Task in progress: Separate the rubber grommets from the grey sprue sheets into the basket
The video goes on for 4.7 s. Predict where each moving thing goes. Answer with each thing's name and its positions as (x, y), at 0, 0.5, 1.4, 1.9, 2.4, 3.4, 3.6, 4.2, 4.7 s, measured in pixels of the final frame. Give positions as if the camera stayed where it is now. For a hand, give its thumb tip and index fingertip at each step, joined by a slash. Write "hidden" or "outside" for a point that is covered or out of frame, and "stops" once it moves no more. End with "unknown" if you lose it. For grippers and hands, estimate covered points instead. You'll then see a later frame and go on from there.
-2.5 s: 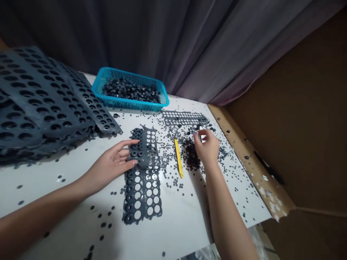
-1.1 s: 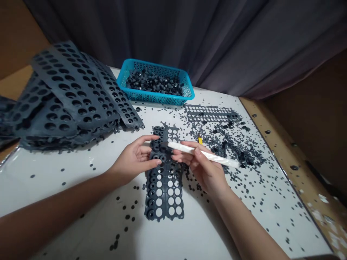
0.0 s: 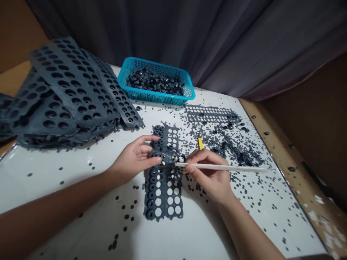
long white stick tool: (222, 168) (223, 163) (233, 175) (211, 176) (211, 180) (219, 190) (212, 190) (209, 190) (211, 199)
right hand: (186, 166)/(189, 166) (183, 159)/(183, 155) (187, 154)/(189, 157) (171, 166)/(173, 166) (170, 166)/(172, 166) (176, 167)/(178, 167) (170, 169)/(172, 169) stops

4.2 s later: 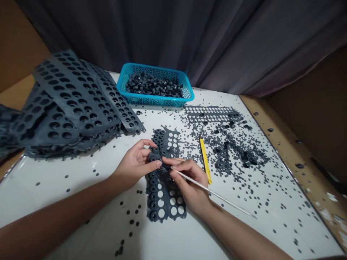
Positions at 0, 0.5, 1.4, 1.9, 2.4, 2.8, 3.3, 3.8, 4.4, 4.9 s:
grey perforated rubber sprue sheet: (164, 174) (164, 174) (166, 175) (166, 176) (166, 176) (167, 177) (166, 177) (166, 177) (168, 176) (173, 177)
long white stick tool: (212, 193) (214, 203) (213, 183) (212, 182) (213, 198) (216, 192) (214, 191) (216, 195) (221, 180) (222, 160)
left hand: (162, 161)/(155, 148) (162, 162)/(156, 149) (163, 158)/(160, 146) (163, 158)/(160, 149) (162, 158)/(160, 149) (163, 159)/(160, 150) (163, 160)/(160, 150) (163, 161)/(160, 150) (157, 157)/(151, 160) (162, 164)/(153, 138)
right hand: (172, 171)/(175, 171) (173, 172)/(174, 174) (172, 167)/(175, 166) (172, 166)/(174, 166) (171, 169)/(170, 172) (174, 165)/(175, 165) (172, 168)/(173, 171) (173, 168)/(174, 172) (185, 156)/(185, 156) (201, 150)/(198, 152)

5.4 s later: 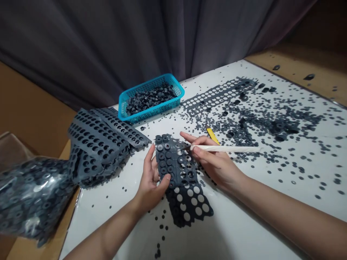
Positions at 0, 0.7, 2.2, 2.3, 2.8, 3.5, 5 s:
grey perforated rubber sprue sheet: (178, 175) (181, 175) (176, 173) (175, 173) (166, 182) (111, 133) (126, 134)
long white stick tool: (225, 149) (226, 147) (253, 151) (219, 158) hidden hidden (213, 169)
left hand: (168, 171)/(149, 145) (170, 179)/(154, 151) (167, 170)/(146, 142) (166, 171)/(146, 143) (153, 162)/(139, 133) (67, 51)/(97, 92) (85, 80)/(109, 101)
right hand: (193, 147)/(195, 149) (194, 147)/(197, 148) (201, 136)/(202, 135) (209, 132)/(204, 134) (168, 143)/(166, 134) (98, 75)/(125, 94) (110, 70)/(137, 97)

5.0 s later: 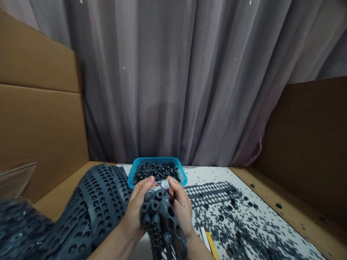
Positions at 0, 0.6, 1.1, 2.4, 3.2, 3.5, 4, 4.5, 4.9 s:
grey perforated rubber sprue sheet: (163, 220) (165, 222) (155, 245) (158, 237) (158, 241) (154, 242) (156, 244) (160, 233) (164, 230)
left hand: (155, 177)/(152, 184) (171, 195)/(166, 197) (169, 215)/(168, 218) (166, 202)/(155, 213) (169, 216)/(163, 225) (167, 216)/(157, 226) (167, 215)/(164, 223) unknown
right hand: (169, 178)/(174, 193) (166, 182)/(181, 200) (171, 203)/(164, 202) (172, 199)/(182, 207) (164, 226)/(175, 213) (162, 220)/(174, 212) (164, 219)/(176, 230) (176, 190)/(179, 204) (185, 174)/(182, 186)

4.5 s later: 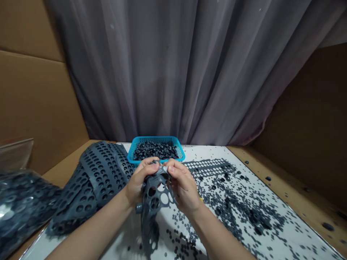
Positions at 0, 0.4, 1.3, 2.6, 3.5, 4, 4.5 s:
grey perforated rubber sprue sheet: (155, 199) (158, 196) (150, 184) (152, 211) (152, 194) (150, 204) hidden
right hand: (171, 163)/(174, 175) (182, 149)/(178, 160) (158, 149)/(164, 153) (158, 162)/(165, 177) (161, 164)/(170, 174) (154, 172)/(160, 185) (177, 152)/(179, 166)

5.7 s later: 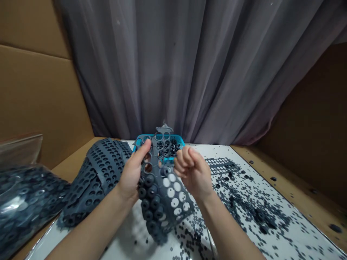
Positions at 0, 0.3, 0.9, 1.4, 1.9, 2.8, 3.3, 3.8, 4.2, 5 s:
grey perforated rubber sprue sheet: (162, 188) (156, 167) (154, 178) (155, 181) (145, 161) (153, 204) (137, 160) (150, 158) (163, 181) (152, 163)
left hand: (152, 138)/(154, 153) (149, 137)/(144, 150) (158, 141)/(148, 157) (145, 138)/(141, 159) (139, 134)/(137, 151) (143, 138)/(140, 167) (125, 128)/(123, 147) (153, 141)/(148, 143) (177, 161)/(171, 166) (150, 146)/(149, 161)
right hand: (188, 147)/(190, 164) (172, 159)/(174, 172) (154, 168)/(169, 181) (183, 149)/(186, 166) (149, 174)/(152, 181) (181, 166)/(185, 181) (165, 157)/(163, 158) (156, 165)/(165, 177) (165, 162)/(177, 173) (169, 161)/(172, 173)

